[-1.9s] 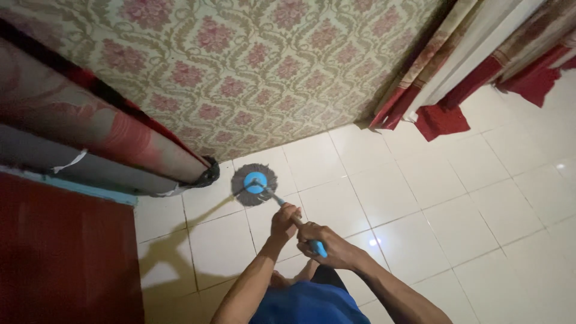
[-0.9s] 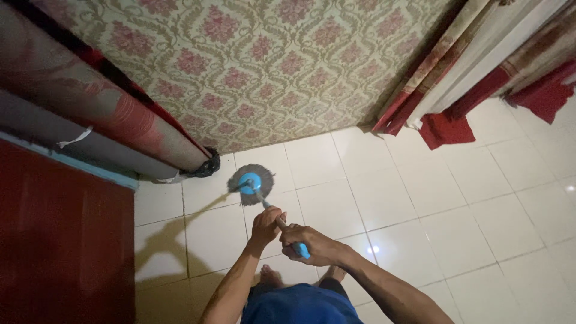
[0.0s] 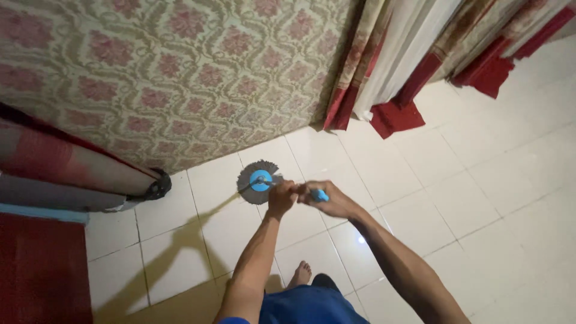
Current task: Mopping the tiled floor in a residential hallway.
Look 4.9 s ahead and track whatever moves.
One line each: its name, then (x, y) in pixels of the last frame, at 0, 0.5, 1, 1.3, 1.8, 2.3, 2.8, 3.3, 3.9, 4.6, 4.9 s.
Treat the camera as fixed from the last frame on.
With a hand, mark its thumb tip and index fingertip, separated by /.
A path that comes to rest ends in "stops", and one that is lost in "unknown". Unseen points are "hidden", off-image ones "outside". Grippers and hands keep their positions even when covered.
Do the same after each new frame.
spin mop with blue and grey head: (261, 182) (228, 201) (281, 144) (277, 142) (279, 136) (322, 123) (368, 127) (330, 118) (371, 134) (251, 170) (303, 163)
left hand: (298, 189)/(295, 187) (280, 179)/(278, 188) (274, 167)/(271, 161) (235, 149)/(235, 150) (251, 152)/(246, 160) (307, 135)/(299, 158) (330, 126)/(321, 149) (332, 134)/(323, 150) (313, 145)/(309, 168) (250, 185)/(245, 210) (252, 175)/(250, 199)
right hand: (301, 199)/(306, 200) (289, 179)/(291, 185) (249, 181)/(258, 179) (259, 152)/(257, 145) (255, 161)/(259, 155) (305, 153)/(305, 151) (323, 151)/(324, 150) (307, 155)/(305, 153) (320, 166)/(321, 166) (239, 203)/(237, 200) (275, 194)/(276, 190)

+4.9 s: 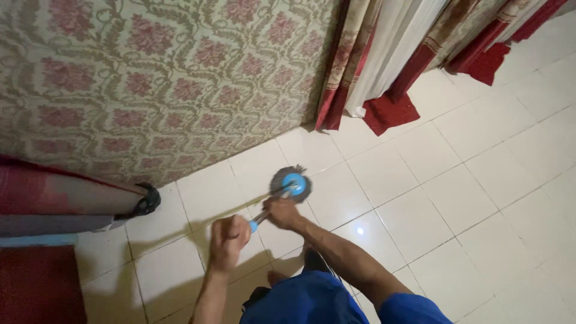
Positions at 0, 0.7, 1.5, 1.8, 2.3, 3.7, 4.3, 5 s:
spin mop with blue and grey head: (292, 186) (308, 157) (427, 130) (367, 123) (369, 120) (311, 176) (285, 187) (233, 159)
left hand: (231, 219)/(233, 242) (342, 188)/(321, 204) (389, 155)/(385, 176) (423, 153)/(406, 177) (330, 159)/(334, 181) (319, 238)/(311, 256) (262, 254)/(264, 271) (268, 172)/(261, 197)
right hand: (266, 216)/(267, 211) (292, 193)/(293, 188) (373, 169)/(372, 166) (346, 167)/(344, 165) (330, 165)/(331, 164) (287, 213)/(288, 210) (272, 228)/(269, 227) (244, 186)/(243, 182)

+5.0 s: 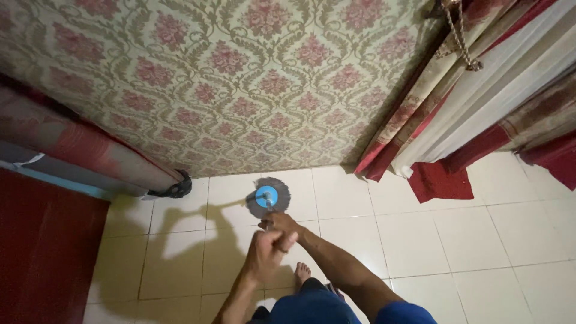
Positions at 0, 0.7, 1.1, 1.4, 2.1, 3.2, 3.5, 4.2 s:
spin mop with blue and grey head: (267, 198) (315, 175) (217, 187) (212, 192) (163, 208) (247, 272) (214, 286) (252, 287)
left hand: (294, 234)/(279, 253) (280, 184)/(271, 206) (251, 211)/(233, 229) (159, 211)/(154, 235) (156, 247)/(141, 265) outside outside outside
right hand: (268, 222)/(268, 217) (284, 197)/(286, 197) (226, 212)/(229, 213) (200, 220)/(201, 214) (169, 237)/(172, 237) (221, 295)/(223, 291) (209, 313)/(210, 301) (213, 305)/(217, 299)

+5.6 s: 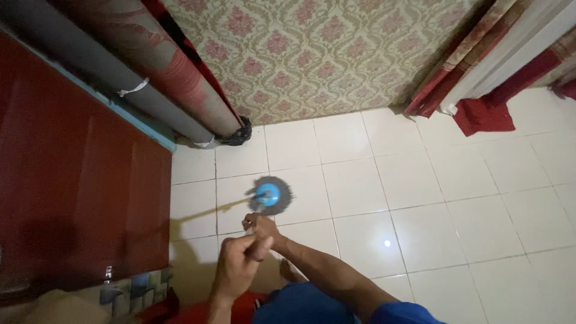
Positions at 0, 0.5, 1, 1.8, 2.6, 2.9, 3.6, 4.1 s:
spin mop with blue and grey head: (267, 196) (304, 200) (316, 203) (259, 180) (161, 171) (221, 160) (127, 151) (173, 144)
left hand: (263, 242)/(255, 263) (197, 249)/(202, 273) (256, 259)/(249, 280) (151, 234)/(154, 256) (82, 228)/(81, 245) (102, 214)/(103, 235) (58, 198)/(69, 214) (30, 194)/(53, 215)
right hand: (246, 230)/(249, 226) (257, 238)/(259, 233) (268, 232)/(270, 233) (216, 219)/(217, 213) (153, 209)/(158, 209) (189, 203)/(190, 200) (128, 193)/(131, 192) (144, 184)/(148, 184)

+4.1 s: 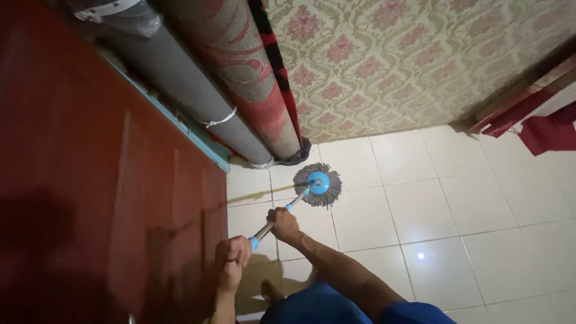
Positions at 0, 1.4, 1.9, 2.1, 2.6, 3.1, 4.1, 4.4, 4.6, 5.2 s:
spin mop with blue and grey head: (317, 184) (257, 204) (283, 197) (316, 193) (261, 203) (302, 208) (277, 200) (329, 198) (324, 201) (343, 177)
left hand: (227, 245)/(237, 263) (246, 265)/(235, 280) (206, 245)/(204, 266) (248, 243)/(241, 261) (278, 268)/(261, 282) (204, 244)/(203, 266) (215, 252)/(202, 266) (244, 238)/(238, 258) (262, 235)/(251, 254) (348, 202)/(327, 217)
right hand: (269, 220)/(271, 219) (238, 233)/(242, 232) (250, 228)/(254, 226) (278, 224)/(281, 224) (248, 236)/(250, 233) (258, 234)/(261, 232) (246, 229)/(252, 228) (282, 224)/(283, 222) (277, 221)/(282, 217) (317, 201)/(316, 198)

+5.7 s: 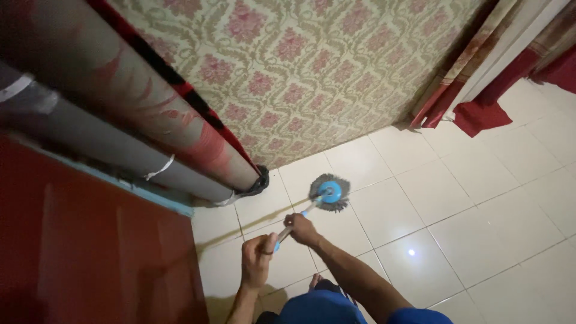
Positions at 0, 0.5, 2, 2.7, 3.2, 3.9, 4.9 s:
spin mop with blue and grey head: (328, 193) (280, 198) (314, 191) (301, 181) (379, 145) (313, 139) (304, 119)
left hand: (272, 234)/(267, 256) (281, 241)/(276, 260) (264, 237)/(255, 256) (374, 212)/(353, 223) (333, 179)/(336, 198) (327, 146)/(316, 160) (355, 104)/(335, 120)
right hand: (289, 230)/(287, 225) (266, 234)/(270, 232) (284, 228)/(284, 225) (312, 209)/(315, 208) (337, 187)/(339, 186) (300, 174)/(298, 171) (298, 135)/(301, 137)

